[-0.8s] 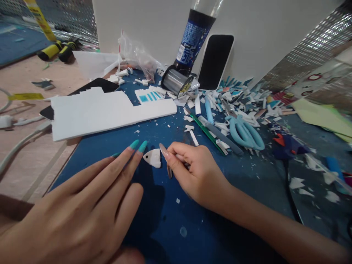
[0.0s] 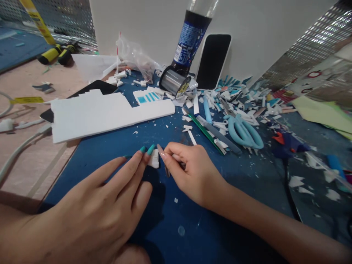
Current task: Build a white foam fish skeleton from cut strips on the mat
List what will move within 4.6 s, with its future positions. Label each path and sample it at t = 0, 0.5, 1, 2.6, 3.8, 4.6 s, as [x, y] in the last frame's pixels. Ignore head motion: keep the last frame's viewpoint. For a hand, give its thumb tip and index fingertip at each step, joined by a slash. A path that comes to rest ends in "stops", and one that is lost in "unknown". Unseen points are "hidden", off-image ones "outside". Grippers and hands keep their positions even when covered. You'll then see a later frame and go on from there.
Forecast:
left hand: outside/[143, 186] [150, 230]/[139, 188] [134, 184]/[129, 174] [121, 199]/[134, 194] [129, 195]/[136, 181] unknown

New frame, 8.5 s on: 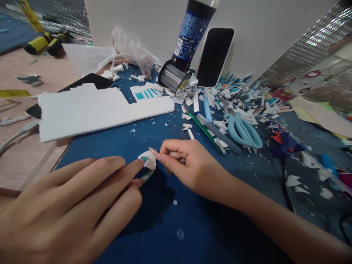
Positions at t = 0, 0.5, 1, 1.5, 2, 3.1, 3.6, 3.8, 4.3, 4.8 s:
left hand: [116, 206]/[135, 187] [115, 217]/[134, 188] [135, 180]/[123, 173] [132, 168]/[124, 173] [127, 178]/[131, 177] [126, 181]/[129, 179] [119, 199]/[126, 190] [118, 199]/[128, 192] [121, 201]/[125, 193] [122, 203]/[126, 195]
right hand: [157, 155]/[165, 167] [156, 151]/[167, 168] [156, 152]/[167, 167] [156, 153]/[165, 167] [155, 152]/[165, 167] [154, 152]/[165, 167] [156, 152]/[165, 165] [156, 151]/[167, 166] [159, 157]/[168, 169] [162, 151]/[180, 167]

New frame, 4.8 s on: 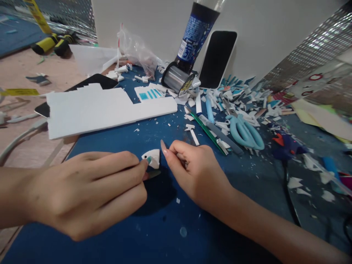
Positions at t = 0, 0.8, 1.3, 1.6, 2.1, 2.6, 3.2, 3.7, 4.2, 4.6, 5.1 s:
left hand: [129, 199]/[130, 192] [130, 199]/[130, 194] [133, 204]/[134, 194] [133, 200]/[136, 192] [131, 201]/[137, 192] [124, 202]/[137, 190] [124, 226]/[135, 217] [149, 177]/[144, 130] [153, 164]/[147, 127] [147, 149]/[142, 125] [134, 118]/[135, 111]
right hand: [166, 150]/[183, 166] [163, 150]/[178, 165] [165, 151]/[181, 166] [165, 152]/[179, 167] [165, 152]/[183, 167] [163, 150]/[177, 166] [164, 150]/[178, 167] [164, 150]/[177, 165] [163, 151]/[177, 165] [168, 153]/[174, 162] [194, 134]/[194, 140]

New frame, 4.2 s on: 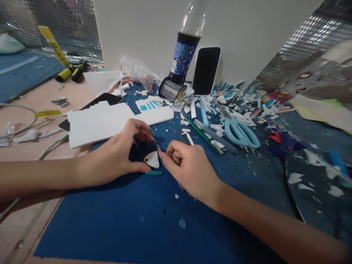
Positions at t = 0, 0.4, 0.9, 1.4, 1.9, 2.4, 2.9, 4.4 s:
left hand: [153, 164]/[146, 133] [146, 150]/[142, 132] [135, 126]/[136, 121] [139, 140]/[145, 139] [139, 144]/[141, 143] [129, 167]/[133, 156] [133, 163]/[141, 153] [151, 230]/[140, 191]
right hand: [161, 153]/[174, 163] [166, 154]/[171, 162] [186, 136]/[188, 141] [215, 78]/[227, 76] [214, 77]/[221, 77] [189, 137]/[195, 119] [200, 84]/[204, 77] [161, 203]/[166, 184]

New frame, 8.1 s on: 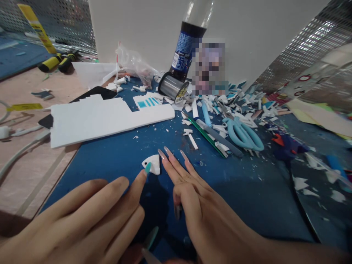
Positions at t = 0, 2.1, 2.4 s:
right hand: [155, 252]/[164, 206] [161, 235]/[166, 172] [178, 200]/[174, 172]

